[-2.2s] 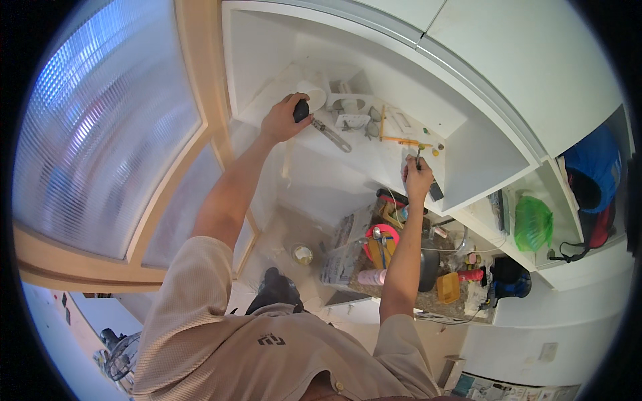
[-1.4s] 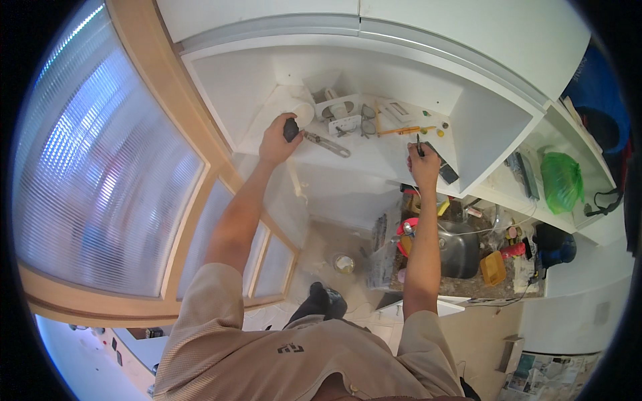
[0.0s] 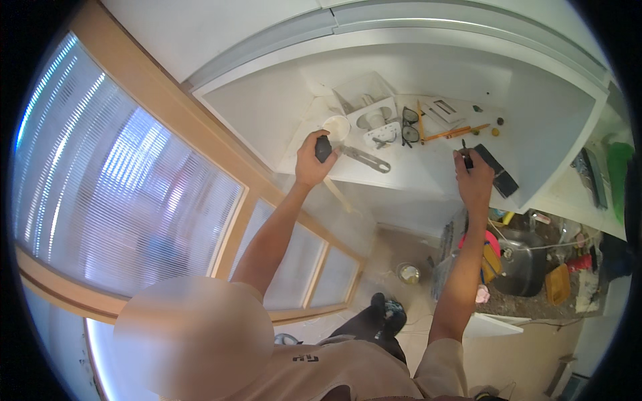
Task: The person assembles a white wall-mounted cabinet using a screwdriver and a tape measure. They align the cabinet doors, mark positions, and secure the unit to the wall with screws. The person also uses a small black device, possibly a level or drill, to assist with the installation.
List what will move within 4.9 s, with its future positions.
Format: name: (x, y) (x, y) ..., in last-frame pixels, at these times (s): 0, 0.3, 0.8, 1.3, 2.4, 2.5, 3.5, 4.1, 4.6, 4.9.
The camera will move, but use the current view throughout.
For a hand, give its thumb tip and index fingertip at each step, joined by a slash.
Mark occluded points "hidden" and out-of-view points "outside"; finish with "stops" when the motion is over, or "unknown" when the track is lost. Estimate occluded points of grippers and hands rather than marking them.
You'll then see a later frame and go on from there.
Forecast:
stubby black screwdriver: (466, 157) (464, 162) (464, 167) (466, 169) (476, 165) (476, 165) (481, 160) (482, 157) stops
right hand: (457, 153)/(461, 156) (455, 155)/(459, 155) (458, 160)/(463, 155) (460, 160)/(464, 155) (467, 157)/(469, 159) (468, 157)/(470, 158) (472, 154)/(472, 161) stops

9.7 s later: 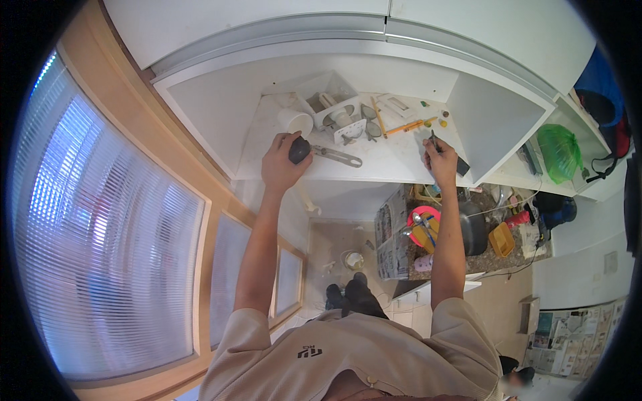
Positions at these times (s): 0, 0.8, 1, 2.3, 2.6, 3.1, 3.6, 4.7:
black tape measure: (299, 149) (299, 150) (299, 149) (293, 149) (296, 148) (298, 147) (300, 149) (311, 140)
left hand: (311, 153)/(299, 133) (311, 152)/(299, 133) (312, 152)/(299, 133) (307, 151)/(297, 133) (310, 151)/(299, 132) (311, 151)/(299, 132) (313, 152)/(301, 132) (322, 148)/(313, 137)

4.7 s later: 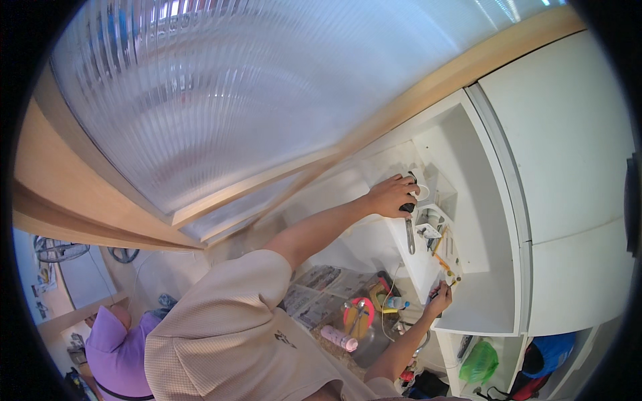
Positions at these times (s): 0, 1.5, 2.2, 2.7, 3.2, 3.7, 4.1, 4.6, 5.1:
strip of masking tape: (353, 224) (353, 224) (361, 222) (268, 240) (226, 248) (228, 263) (225, 270) hidden hidden
left hand: (408, 217)/(412, 206) (407, 195)/(403, 190) (360, 231)/(354, 229) (266, 250)/(268, 248) (232, 253)/(228, 248) (228, 265)/(227, 264) (223, 269)/(224, 264) (214, 271)/(210, 268) (221, 262)/(221, 263)

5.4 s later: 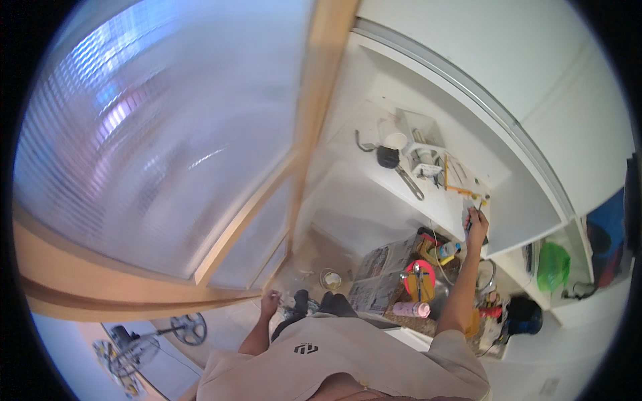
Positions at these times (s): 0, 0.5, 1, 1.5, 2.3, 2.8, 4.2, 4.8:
stubby black screwdriver: (473, 219) (470, 212) (471, 207) (471, 204) (473, 191) (470, 186) (578, 200) (578, 207)
left hand: (281, 293)/(280, 294) (283, 302)/(276, 302) (270, 301)/(267, 293) (275, 316)/(277, 308) (292, 310)/(288, 308) (498, 122)/(496, 100) (499, 92)/(486, 72) (500, 93)/(485, 71)
right hand: (472, 207)/(468, 209) (466, 206)/(462, 207) (465, 204)/(461, 208) (467, 202)/(461, 209) (468, 189)/(463, 195) (465, 185)/(463, 190) (584, 203)/(582, 202) (582, 207)/(581, 205)

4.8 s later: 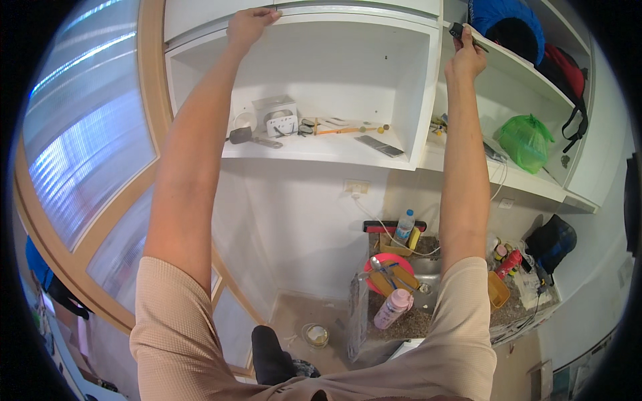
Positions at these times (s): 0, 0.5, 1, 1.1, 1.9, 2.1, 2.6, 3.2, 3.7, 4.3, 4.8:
stubby black screwdriver: (461, 34) (450, 31) (452, 31) (453, 31) (452, 30) (461, 32) (451, 29) (456, 33) (470, 46) (339, 134) (342, 143)
left hand: (280, 15)/(269, 16) (278, 14)/(266, 15) (279, 14)/(266, 15) (278, 14)/(266, 15) (279, 15)/(269, 16) (280, 14)/(270, 15) (279, 20)/(274, 14) (282, 13)/(275, 14) (282, 13)/(275, 15) (241, 34)/(233, 28) (287, 26)/(281, 23)
right hand: (462, 26)/(463, 31) (458, 25)/(460, 29) (457, 24)/(457, 30) (460, 25)/(460, 30) (461, 25)/(458, 31) (463, 26)/(462, 31) (462, 24)/(456, 27) (468, 27)/(463, 30) (479, 39)/(476, 40) (332, 145)/(338, 138) (334, 150)/(339, 144)

